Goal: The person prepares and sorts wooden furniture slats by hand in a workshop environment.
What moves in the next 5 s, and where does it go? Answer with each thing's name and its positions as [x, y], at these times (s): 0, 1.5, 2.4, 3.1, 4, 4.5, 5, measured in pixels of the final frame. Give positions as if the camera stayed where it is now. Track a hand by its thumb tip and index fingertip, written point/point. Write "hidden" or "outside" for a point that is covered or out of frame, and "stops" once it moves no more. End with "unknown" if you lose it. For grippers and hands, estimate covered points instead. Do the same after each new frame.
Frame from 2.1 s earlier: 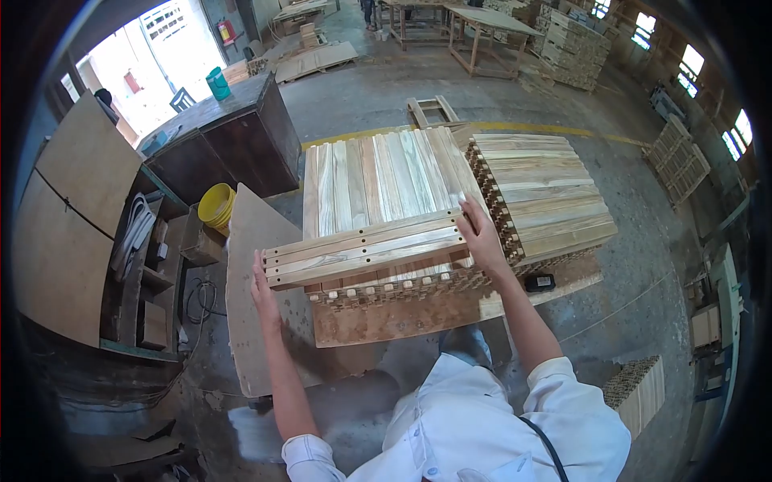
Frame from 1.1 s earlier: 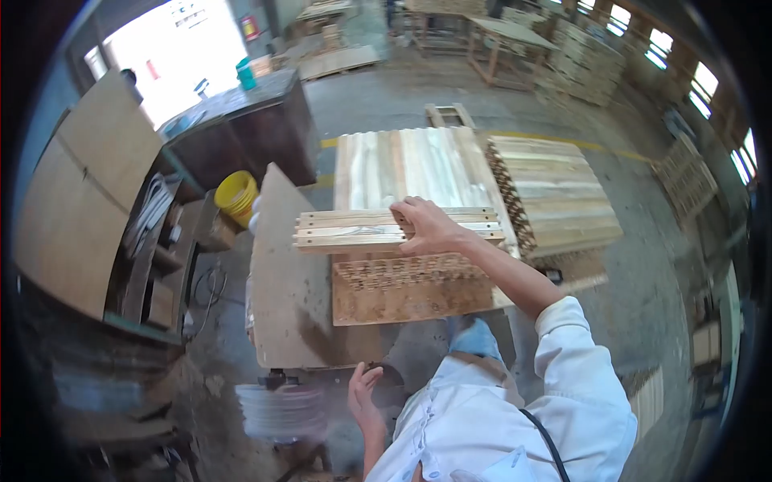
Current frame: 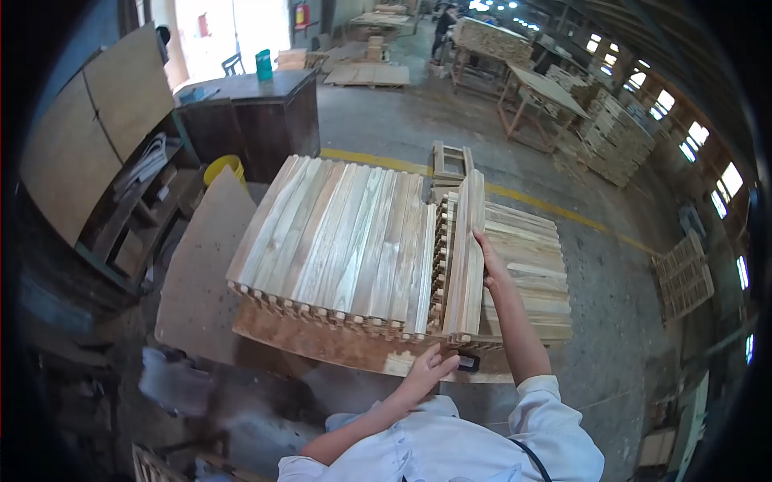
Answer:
left hand: [454, 360]/[441, 344] [456, 342]/[458, 336] [452, 345]/[452, 337] [447, 341]/[439, 321] [454, 346]/[437, 318] [451, 336]/[437, 317] [456, 334]/[442, 317]
right hand: [476, 228]/[461, 235] [465, 225]/[458, 240] [460, 229]/[462, 251] [466, 235]/[462, 237] [462, 234]/[463, 234] [463, 253]/[465, 251] [465, 260]/[461, 253]

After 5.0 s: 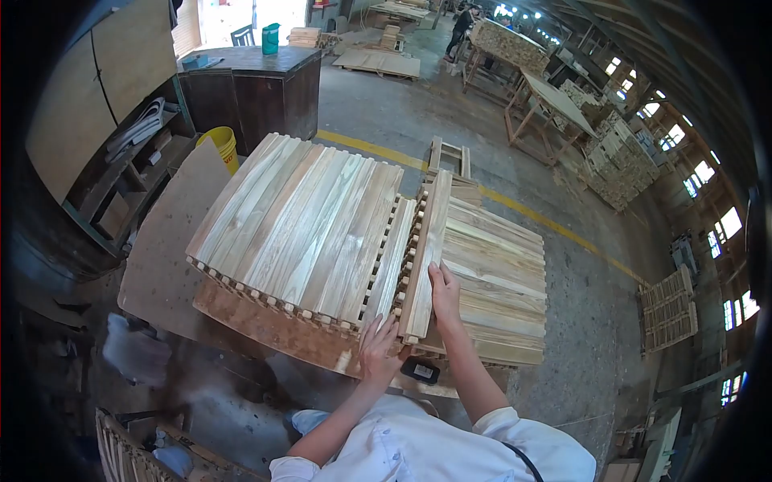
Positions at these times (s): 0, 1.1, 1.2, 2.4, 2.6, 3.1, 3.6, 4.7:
left hand: [412, 345]/[399, 324] [406, 347]/[402, 316] [406, 347]/[402, 316] [407, 340]/[403, 318] [406, 341]/[402, 319] [405, 336]/[404, 318] [405, 334]/[405, 319] [363, 298]/[358, 277]
right hand: [433, 265]/[432, 256] [418, 342]/[424, 317] [418, 342]/[423, 317] [421, 339]/[430, 313] [420, 339]/[428, 313] [420, 339]/[430, 313] [420, 339]/[428, 314] [405, 346]/[431, 304]

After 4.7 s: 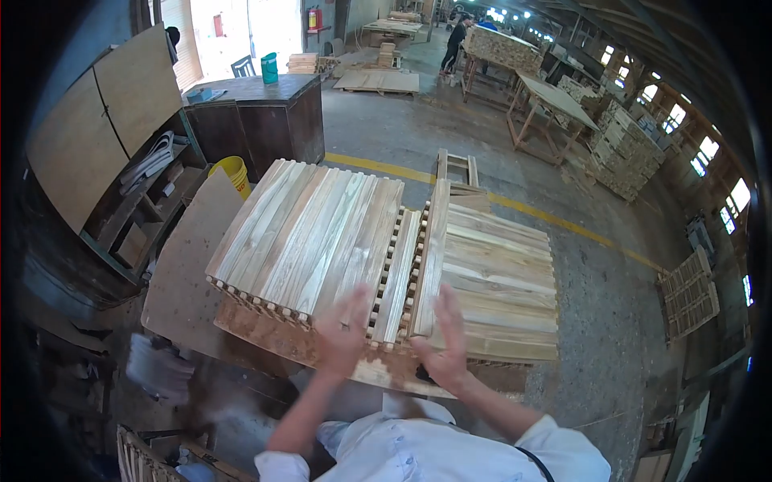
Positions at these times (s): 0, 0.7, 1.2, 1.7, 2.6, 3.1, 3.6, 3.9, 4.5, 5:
left hand: [365, 300]/[360, 280] [244, 191]/[237, 164] [174, 246]/[157, 232] [154, 340]/[140, 329] outside outside outside outside outside outside
right hand: [407, 342]/[428, 300] [269, 466]/[222, 455] outside/[235, 464] outside unknown

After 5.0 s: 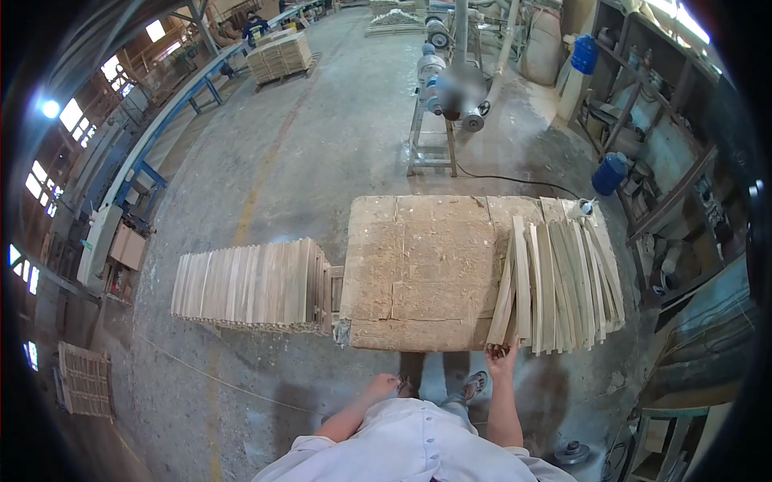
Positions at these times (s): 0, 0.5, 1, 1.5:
curved wooden slat: [504, 290] [502, 289] [494, 294] [453, 315]
left hand: [399, 382]/[397, 379] [462, 338]/[459, 335] [482, 333]/[476, 332] [418, 361]/[417, 354]
right hand: [518, 337]/[503, 343] [503, 333]/[493, 334] [485, 340]/[480, 338] [495, 341]/[505, 342]

